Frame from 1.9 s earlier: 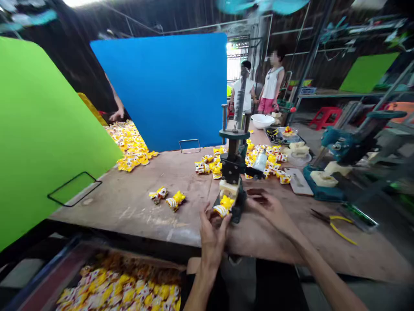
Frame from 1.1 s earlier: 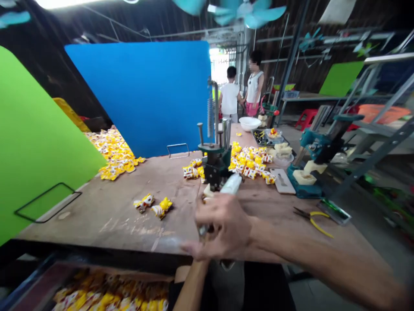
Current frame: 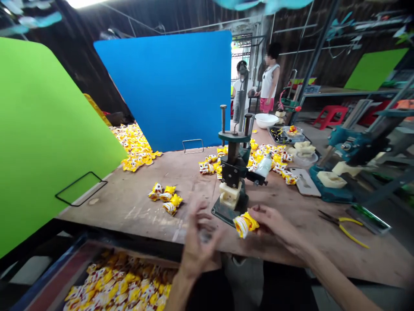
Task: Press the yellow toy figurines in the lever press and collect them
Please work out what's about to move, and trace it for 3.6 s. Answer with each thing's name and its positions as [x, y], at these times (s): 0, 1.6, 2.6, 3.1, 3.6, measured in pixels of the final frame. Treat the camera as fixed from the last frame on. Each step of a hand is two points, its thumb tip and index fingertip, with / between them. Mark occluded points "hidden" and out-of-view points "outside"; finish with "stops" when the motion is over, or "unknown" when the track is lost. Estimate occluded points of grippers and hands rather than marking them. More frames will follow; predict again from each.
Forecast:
yellow toy figurine: [246, 224] [184, 204] [154, 202] stops
yellow toy figurine: hidden hidden hidden [220, 201] [190, 201]
left hand: [217, 226]/[200, 204] [190, 209]/[176, 204] unknown

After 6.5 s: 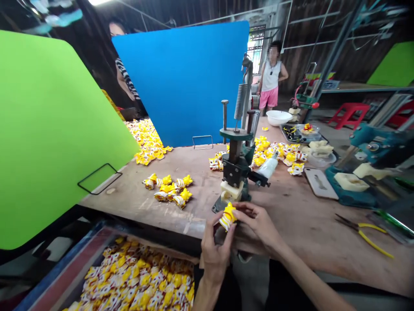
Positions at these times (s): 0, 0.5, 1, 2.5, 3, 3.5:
press lever with white-wrapped handle: [268, 168] [266, 169] [267, 170] [253, 193] [262, 169] [262, 169]
yellow toy figurine: [228, 216] [226, 208] [225, 201] [187, 202] stops
yellow toy figurine: hidden hidden hidden [223, 200] [210, 203] [140, 192]
right hand: [235, 211]/[233, 205] [290, 134]/[277, 150] [269, 169]/[248, 177] [230, 184]/[234, 200] [270, 155]/[272, 156] [275, 189]/[279, 183]

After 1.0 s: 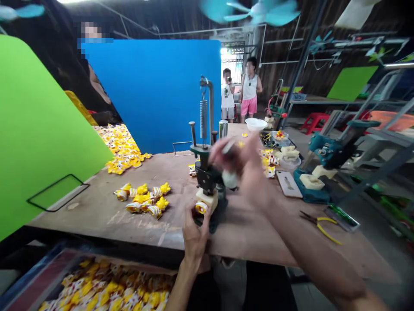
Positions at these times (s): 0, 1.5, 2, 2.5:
press lever with white-wrapped handle: [230, 176] [219, 198] [237, 174] [237, 174]
yellow toy figurine: [202, 207] [162, 212] stops
yellow toy figurine: hidden [200, 207] [186, 211] [109, 206]
left hand: [209, 208]/[201, 201] [214, 212]/[198, 200] [189, 213]/[177, 209] [119, 198]/[111, 202]
right hand: [226, 177]/[216, 184] [195, 192]/[203, 207] [245, 160]/[248, 160] [250, 192]/[254, 186]

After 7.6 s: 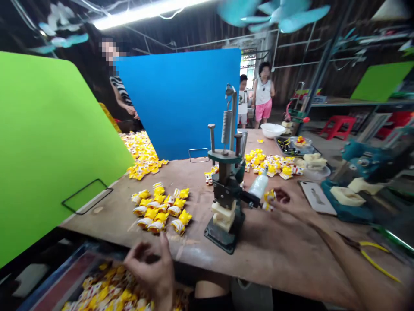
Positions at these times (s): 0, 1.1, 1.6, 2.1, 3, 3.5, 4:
yellow toy figurine: [269, 200] hidden [201, 228] hidden hidden hidden hidden
yellow toy figurine: hidden hidden hidden [268, 226] [230, 227] [207, 227] [176, 230]

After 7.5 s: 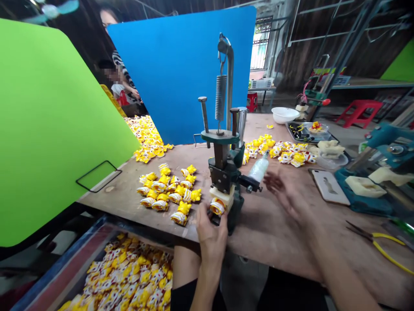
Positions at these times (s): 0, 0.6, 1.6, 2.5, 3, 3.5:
yellow toy figurine: hidden hidden hidden hidden [200, 210] [157, 183]
left hand: [223, 210]/[214, 206] [218, 208]/[208, 202] [206, 237]/[196, 217] unknown
right hand: [275, 168]/[264, 175] [254, 201]/[224, 204] unknown

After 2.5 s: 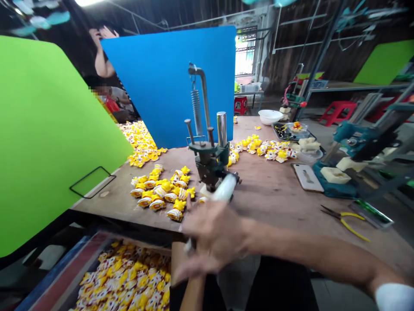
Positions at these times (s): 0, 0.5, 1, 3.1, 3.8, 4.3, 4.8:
yellow toy figurine: hidden [193, 204] [151, 184] hidden hidden hidden hidden
yellow toy figurine: hidden hidden hidden [257, 179] [201, 210] [205, 204] [205, 202]

